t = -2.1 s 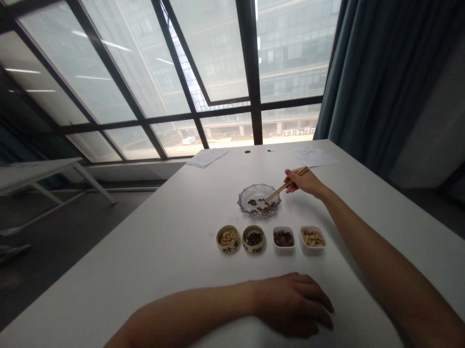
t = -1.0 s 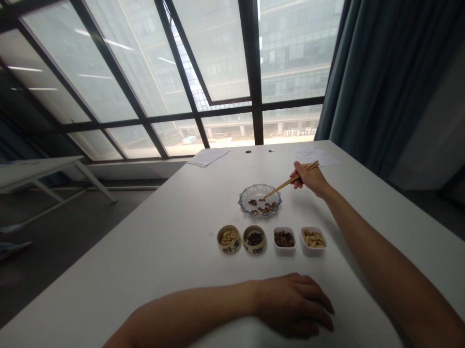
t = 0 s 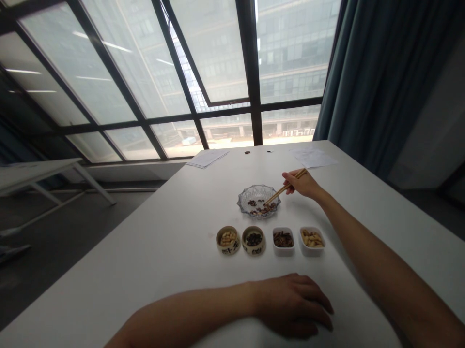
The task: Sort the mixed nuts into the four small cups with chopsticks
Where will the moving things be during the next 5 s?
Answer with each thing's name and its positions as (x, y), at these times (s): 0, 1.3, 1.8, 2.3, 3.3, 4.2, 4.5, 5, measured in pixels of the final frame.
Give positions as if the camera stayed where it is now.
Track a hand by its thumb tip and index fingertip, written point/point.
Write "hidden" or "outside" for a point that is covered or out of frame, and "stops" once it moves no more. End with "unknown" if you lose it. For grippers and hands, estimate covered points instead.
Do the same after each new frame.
pair of wooden chopsticks: (286, 187) (280, 189) (279, 188) (278, 188) (277, 191) (276, 205) stops
right hand: (279, 173)/(284, 185) (287, 168)/(282, 184) (273, 177)/(277, 185) (275, 176)/(278, 185) (275, 176)/(277, 187) (277, 181)/(278, 195) (277, 180)/(278, 193) (275, 183)/(279, 196)

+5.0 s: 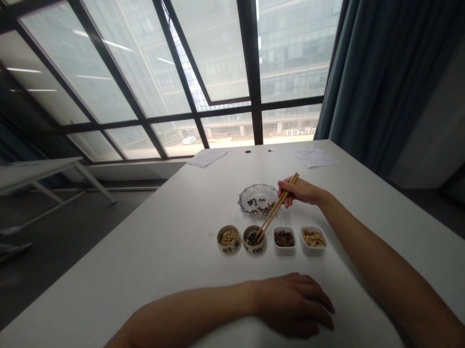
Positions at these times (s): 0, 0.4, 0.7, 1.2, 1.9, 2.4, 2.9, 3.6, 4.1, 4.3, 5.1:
pair of wooden chopsticks: (278, 205) (277, 197) (282, 184) (283, 186) (285, 186) (285, 187) (286, 186) (280, 189) (279, 187) (278, 190) (277, 191)
right hand: (276, 183)/(280, 196) (280, 175)/(280, 189) (284, 166)/(284, 180) (281, 169)/(283, 183) (286, 167)/(286, 182) (284, 171)/(285, 183) (287, 167)/(287, 183) (276, 177)/(280, 186) (279, 171)/(281, 184) (276, 174)/(278, 186) (277, 176)/(278, 188)

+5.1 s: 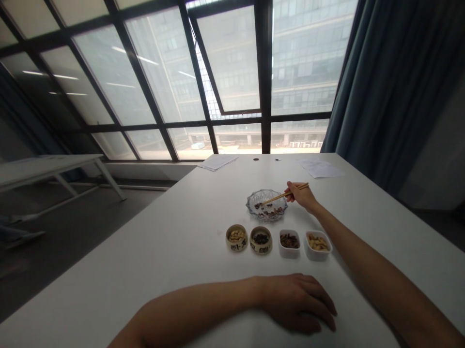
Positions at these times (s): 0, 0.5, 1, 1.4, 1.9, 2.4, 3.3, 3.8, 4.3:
pair of wooden chopsticks: (286, 194) (286, 193) (288, 191) (286, 204) (287, 204) (295, 186) (291, 190) (279, 196) (277, 196)
right hand: (286, 181)/(286, 192) (291, 179)/(288, 192) (297, 173)/(295, 188) (290, 182)/(289, 197) (288, 187)/(289, 199) (300, 168)/(295, 182) (283, 177)/(288, 189) (273, 182)/(277, 194) (270, 187)/(274, 195)

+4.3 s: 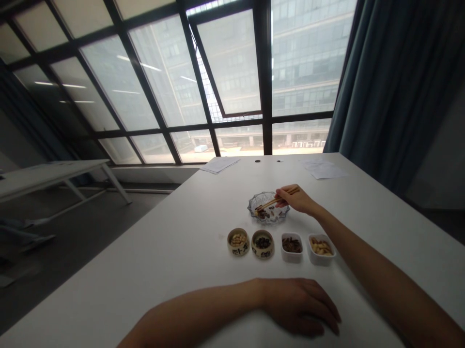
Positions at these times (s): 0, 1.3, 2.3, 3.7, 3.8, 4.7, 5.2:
pair of wooden chopsticks: (278, 199) (279, 200) (281, 195) (277, 199) (277, 199) (281, 194) (272, 209)
right hand: (271, 190)/(275, 198) (275, 185)/(277, 197) (280, 179)/(281, 191) (270, 191)/(273, 199) (270, 191)/(274, 199) (277, 180)/(277, 192) (264, 194)/(268, 207)

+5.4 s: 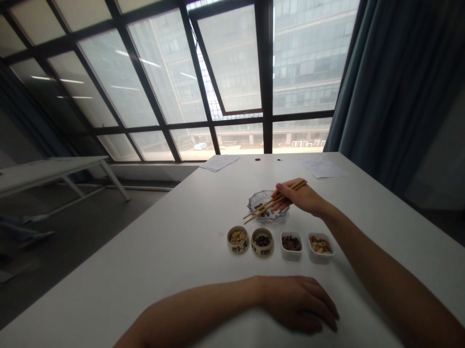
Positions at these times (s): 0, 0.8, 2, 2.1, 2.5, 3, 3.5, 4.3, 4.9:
pair of wooden chopsticks: (275, 200) (284, 195) (311, 202) (309, 196) (296, 192) (291, 193) (293, 192) (293, 193) (316, 188)
reddish-brown nut: hidden hidden hidden hidden hidden hidden hidden (271, 209) (286, 215)
right hand: (271, 184)/(273, 198) (279, 181)/(281, 193) (308, 178)/(310, 193) (310, 174)/(310, 188) (292, 178)/(295, 189) (287, 181)/(290, 192) (295, 177)/(293, 189) (292, 175)/(292, 191) (318, 162)/(320, 179)

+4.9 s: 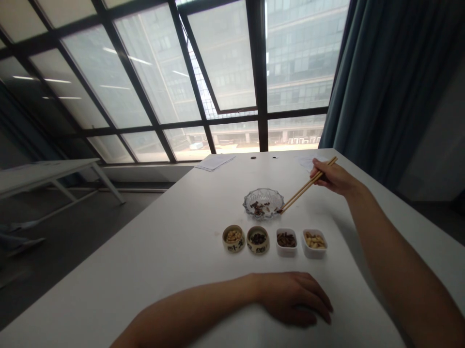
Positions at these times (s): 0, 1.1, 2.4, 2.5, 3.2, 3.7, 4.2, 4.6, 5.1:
pair of wooden chopsticks: (309, 184) (284, 189) (303, 189) (306, 193) (293, 186) (286, 191) stops
right hand: (311, 158)/(312, 175) (284, 173)/(286, 186) (304, 165)/(306, 181) (305, 168)/(308, 185) (292, 170)/(294, 182) (284, 178)/(287, 189) (285, 179)/(288, 188) stops

